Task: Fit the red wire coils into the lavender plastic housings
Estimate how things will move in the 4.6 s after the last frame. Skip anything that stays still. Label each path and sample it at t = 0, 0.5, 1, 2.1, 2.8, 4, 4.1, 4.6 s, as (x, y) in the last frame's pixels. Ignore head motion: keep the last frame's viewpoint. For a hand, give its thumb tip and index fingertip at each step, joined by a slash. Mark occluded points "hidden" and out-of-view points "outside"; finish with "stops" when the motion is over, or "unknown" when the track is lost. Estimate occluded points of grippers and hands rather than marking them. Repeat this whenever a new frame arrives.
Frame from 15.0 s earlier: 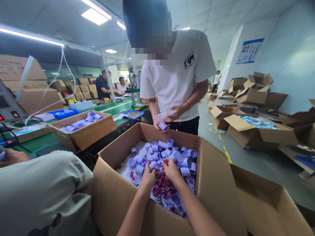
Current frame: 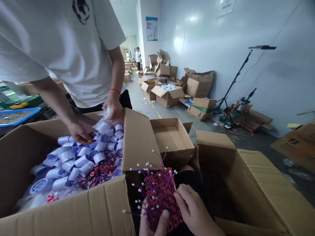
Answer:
panel of red wire coils with white connectors: (160, 195) (146, 192) (154, 198) (103, 209) (96, 210) (74, 156) (78, 155) (87, 144)

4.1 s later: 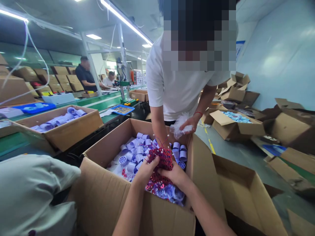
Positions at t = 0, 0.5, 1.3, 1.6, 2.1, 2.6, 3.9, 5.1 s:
panel of red wire coils with white connectors: (160, 159) (165, 153) (157, 167) (151, 163) (150, 161) (150, 161) (146, 162) (141, 162)
left hand: (161, 156)/(163, 156) (164, 155)/(163, 150) (163, 167)/(160, 159) (158, 166)/(155, 160) (161, 168)/(153, 158) (161, 172)/(154, 159) (158, 169)/(151, 159) (155, 166)/(147, 159)
right hand: (156, 170)/(155, 162) (160, 162)/(158, 162) (160, 147)/(156, 150) (156, 150)/(154, 151) (166, 146)/(166, 147) (167, 148)/(165, 146) (160, 153)/(160, 151) (160, 156)/(160, 152)

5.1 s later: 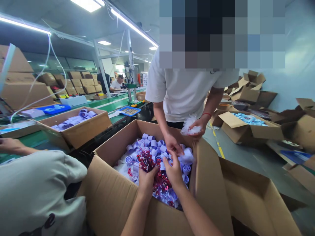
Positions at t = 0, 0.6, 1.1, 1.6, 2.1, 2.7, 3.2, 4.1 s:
panel of red wire coils with white connectors: (146, 161) (147, 162) (149, 162) (147, 161) (149, 161) (159, 164) stops
left hand: (159, 165)/(152, 159) (161, 165)/(154, 159) (164, 167)/(154, 159) (160, 166)/(152, 158) (160, 167)/(156, 162) (168, 172)/(163, 162) (170, 174)/(163, 163) (166, 176)/(162, 166)
right hand: (164, 156)/(164, 153) (160, 164)/(154, 161) (162, 163)/(156, 160) (164, 159)/(161, 155) (160, 164)/(157, 164) (164, 155)/(161, 156) (178, 152)/(172, 151) (175, 152)/(173, 151)

